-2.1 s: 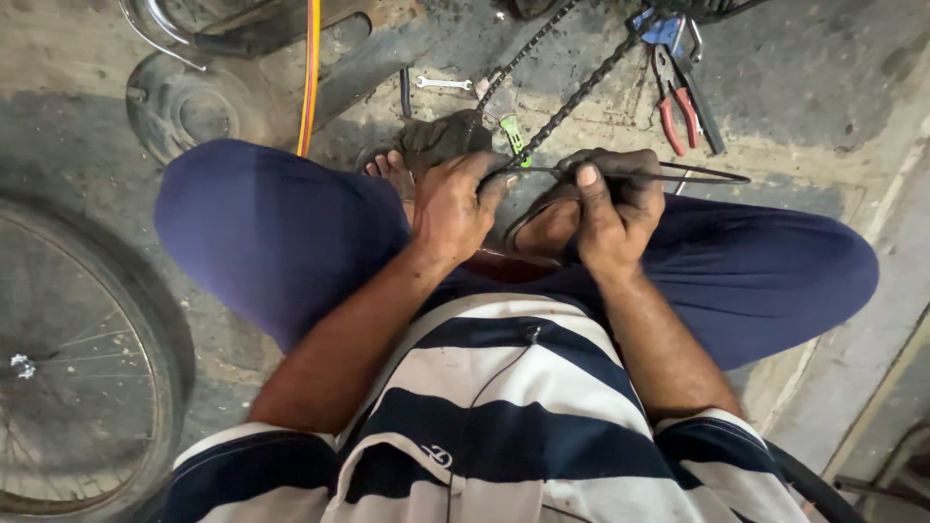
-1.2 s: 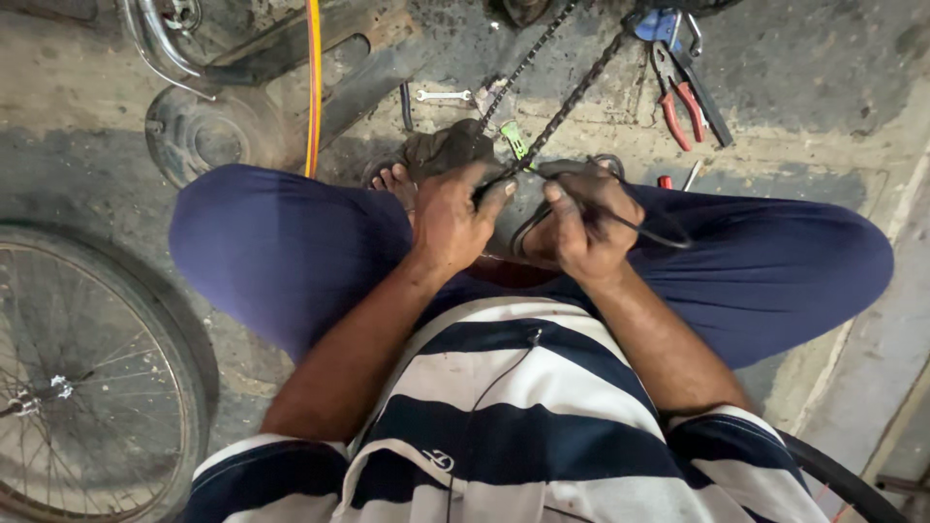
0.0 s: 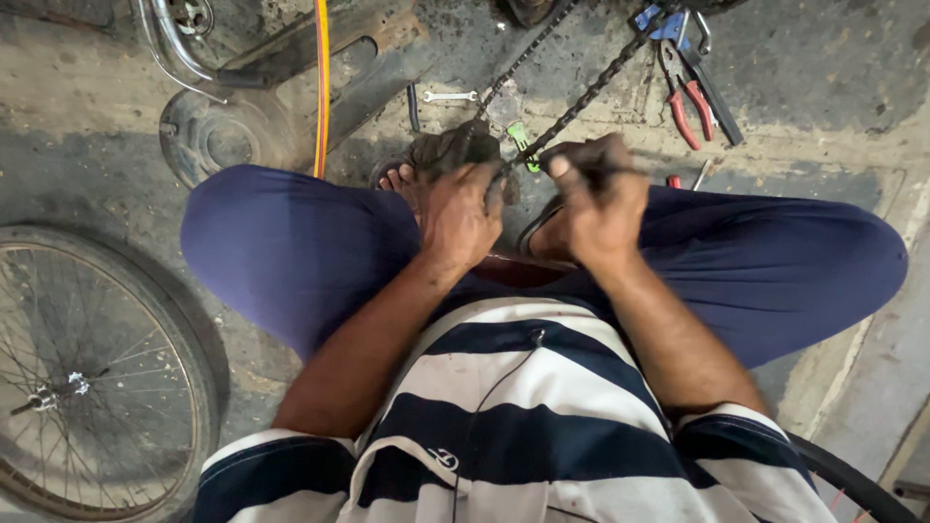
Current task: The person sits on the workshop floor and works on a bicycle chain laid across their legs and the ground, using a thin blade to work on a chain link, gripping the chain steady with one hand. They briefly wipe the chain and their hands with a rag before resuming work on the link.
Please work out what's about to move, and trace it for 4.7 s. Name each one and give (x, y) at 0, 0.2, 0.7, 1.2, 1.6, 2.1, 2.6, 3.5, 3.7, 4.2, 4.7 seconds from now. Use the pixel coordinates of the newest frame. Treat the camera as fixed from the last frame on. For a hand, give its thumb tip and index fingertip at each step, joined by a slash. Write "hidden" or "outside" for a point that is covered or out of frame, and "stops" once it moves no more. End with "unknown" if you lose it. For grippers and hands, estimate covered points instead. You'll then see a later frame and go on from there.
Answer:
black bicycle chain: (581, 102) (586, 108) (562, 100) (520, 103) (544, 68) (557, 49) (611, 21) (618, 47) (602, 59) (602, 52) (632, 44)
thin bent metal wire tool: (618, 170) (656, 154) (661, 163) (570, 102) (565, 114) stops
dirty olive-grey rag: (453, 147) (453, 147) (453, 147) (453, 147) (453, 147) (474, 177) (568, 155) (608, 161) (579, 164) (564, 159) (596, 159)
left hand: (504, 181)/(504, 164) (505, 186)/(505, 167) (510, 187)/(500, 141) (470, 122)/(460, 100) (441, 110)/(449, 102) (414, 117)/(472, 71) (480, 128)/(548, 109) (552, 191)/(565, 141) (550, 208)/(547, 144) (569, 241)/(557, 172) (583, 210)/(598, 157)
right hand: (560, 163)/(572, 165) (589, 158)/(600, 158) (590, 162)/(604, 159) (518, 118)/(540, 106) (476, 152)/(485, 144) (456, 149)/(461, 150) (543, 170)/(557, 104) (601, 121)/(627, 90) (589, 97)/(593, 77) (629, 140)/(605, 114) (616, 87)/(617, 67)

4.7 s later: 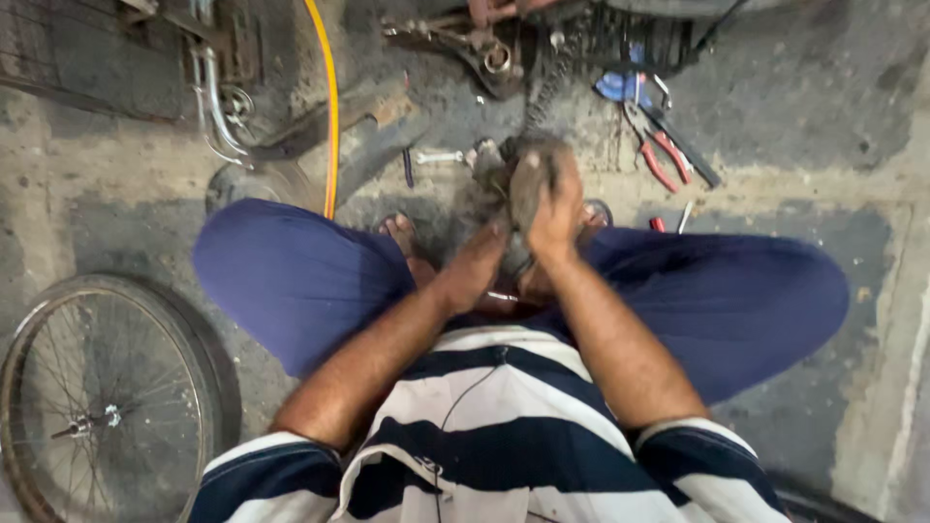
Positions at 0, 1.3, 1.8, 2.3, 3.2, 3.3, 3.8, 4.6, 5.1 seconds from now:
black bicycle chain: (545, 90) (508, 124) (471, 124) (464, 96) (479, 123) (481, 125) (483, 130) (487, 132) (472, 123)
thin bent metal wire tool: (533, 163) (533, 163) (533, 163) (539, 155) (547, 133) (527, 162) (513, 190) (508, 171) (523, 172)
dirty olive-grey rag: (523, 182) (460, 200) (475, 235) (461, 247) stops
left hand: (521, 228)/(539, 186) (481, 218)/(447, 164) (406, 162)/(398, 116) (391, 140)/(394, 116) (435, 192)/(424, 167) (434, 189)/(426, 172) (439, 193)/(428, 179) (432, 199)/(424, 181) (423, 189)/(421, 185)
right hand: (516, 117)/(521, 104) (460, 173)/(479, 165) (442, 195)/(443, 198) (485, 157)/(505, 158) (478, 120)/(492, 108) (459, 149)/(467, 138) (449, 176)/(449, 167) (463, 159)/(469, 156) (444, 232)/(444, 219)

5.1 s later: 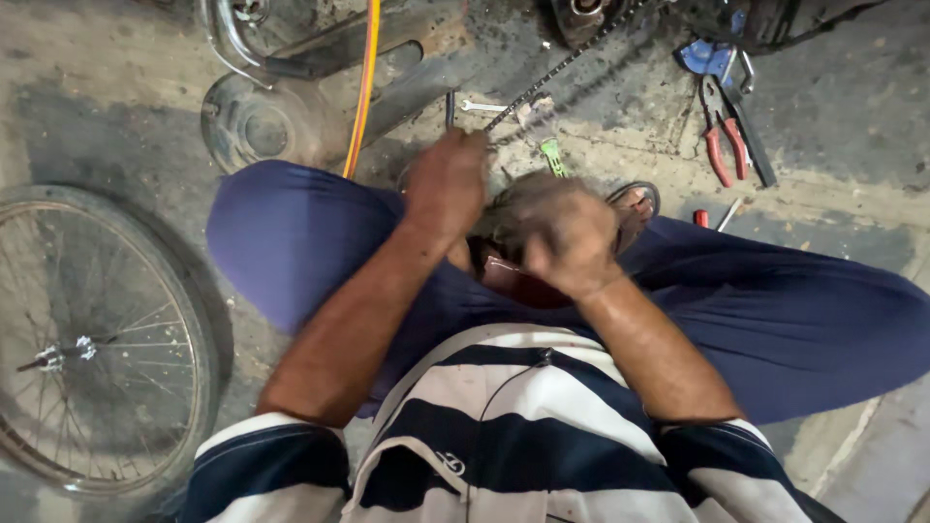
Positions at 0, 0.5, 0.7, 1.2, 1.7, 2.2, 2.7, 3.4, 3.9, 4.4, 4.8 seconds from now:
black bicycle chain: (559, 84) (576, 99) (576, 98) (574, 97) (571, 99) (577, 95) (585, 95) (571, 98) (574, 102) (573, 93) (583, 89)
thin bent metal wire tool: (624, 162) (641, 165) (627, 180) (651, 165) (645, 168) (632, 165) (656, 159) (692, 150) (638, 151) (629, 165) (642, 157)
left hand: (485, 154)/(482, 148) (498, 167)/(493, 155) (499, 169)/(496, 155) (487, 168)/(486, 159) (492, 176)/(493, 152) (498, 171)/(495, 153) (504, 175)/(495, 158) (495, 172)/(497, 123) (503, 171)/(510, 137) (499, 169)/(493, 115) (502, 175)/(499, 143)
right hand: (525, 220)/(528, 206) (561, 159)/(572, 149) (554, 156)/(561, 149) (580, 151)/(589, 145) (568, 149)/(574, 143) (564, 153)/(571, 147) (551, 150)/(557, 141) (617, 144)/(639, 138) (585, 129)/(598, 125) (583, 126)/(581, 122) (618, 114)/(624, 115)

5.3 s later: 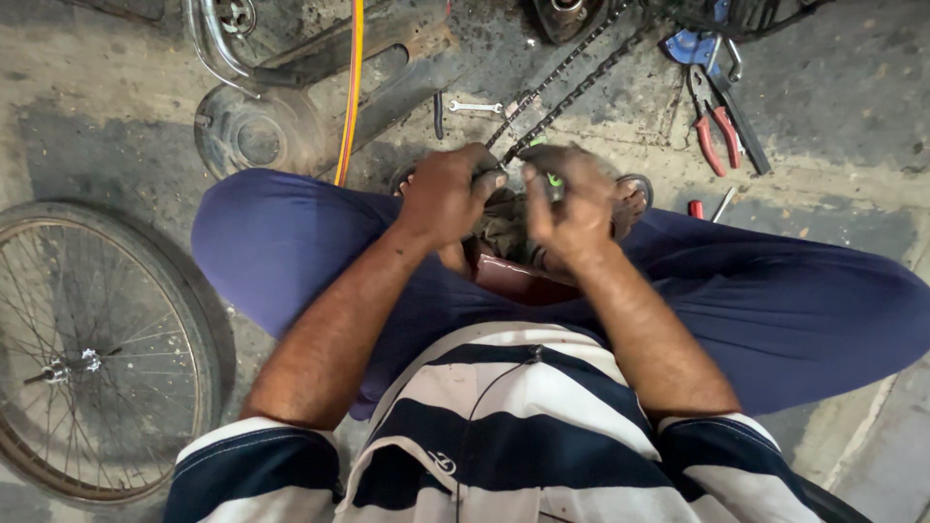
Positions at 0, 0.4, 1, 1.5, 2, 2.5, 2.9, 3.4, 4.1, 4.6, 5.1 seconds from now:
black bicycle chain: (574, 93) (580, 98) (582, 98) (583, 88) (579, 93) (572, 87) (594, 93) (589, 87) (572, 89) (584, 96) (580, 92)
thin bent metal wire tool: (652, 146) (678, 146) hidden hidden (618, 154) (629, 145) (636, 139) (648, 130) (702, 127) (634, 154) (658, 123)
left hand: (499, 182)/(489, 168) (491, 176)/(477, 169) (501, 180)/(486, 172) (494, 176)/(488, 152) (503, 177)/(491, 166) (494, 176)/(481, 166) (490, 171)/(489, 162) (515, 182)/(515, 140) (500, 179)/(492, 169) stops
right hand: (532, 173)/(534, 168) (603, 140)/(622, 137) (530, 167)/(536, 164) (539, 196)/(537, 183) (546, 151)/(552, 144) (550, 158)/(548, 151) (586, 149)/(593, 139) (584, 141)/(591, 124) (616, 145)/(635, 132) (549, 161)/(552, 153) (576, 136)/(590, 127)

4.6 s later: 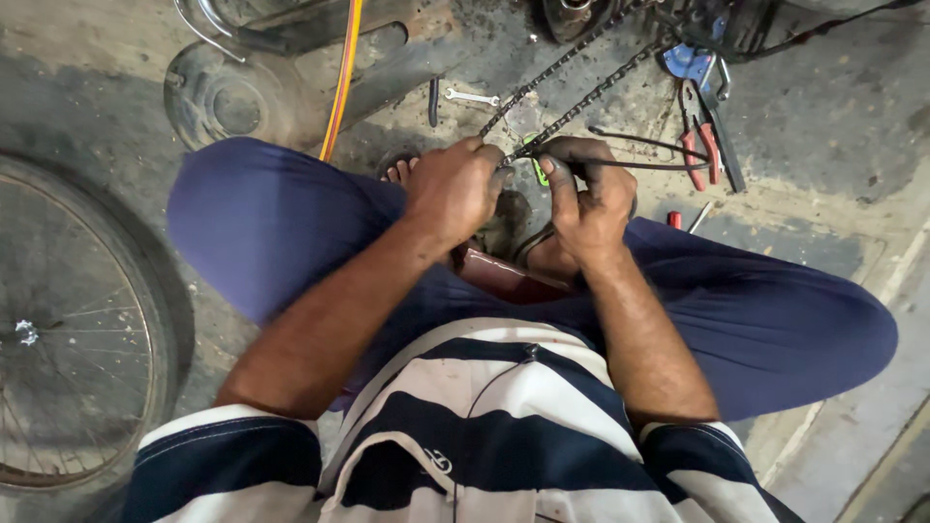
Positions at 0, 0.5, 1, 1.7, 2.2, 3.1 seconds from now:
thin bent metal wire tool: (636, 163) (663, 135) (643, 142) (651, 145) (639, 145) (661, 162)
left hand: (502, 180)/(491, 170) (498, 172)/(488, 166) (491, 163)/(483, 164) (498, 167)/(486, 164) (492, 164)/(488, 158) (493, 172)/(486, 164)
right hand: (551, 161)/(555, 154) (581, 139)/(595, 131) (567, 138)/(582, 133) (567, 137)/(581, 135) (590, 133)/(604, 129) (571, 138)/(583, 137)

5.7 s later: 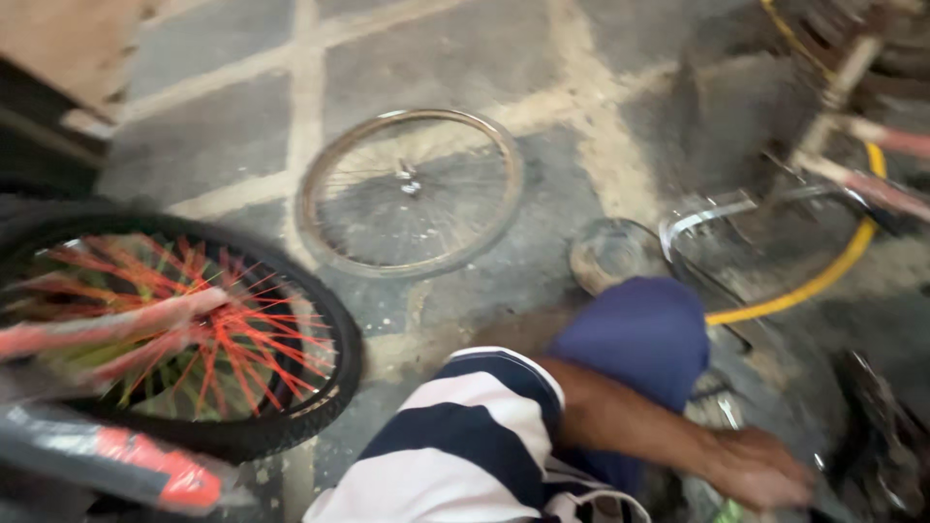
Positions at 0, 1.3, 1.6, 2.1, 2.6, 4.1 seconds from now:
left hand: (816, 519)/(850, 521) (745, 492)/(779, 498) (751, 482)/(786, 485) (760, 490)/(798, 494) (763, 498)/(797, 495) (752, 521)/(788, 488)
right hand: (843, 444)/(869, 459) outside outside outside outside outside

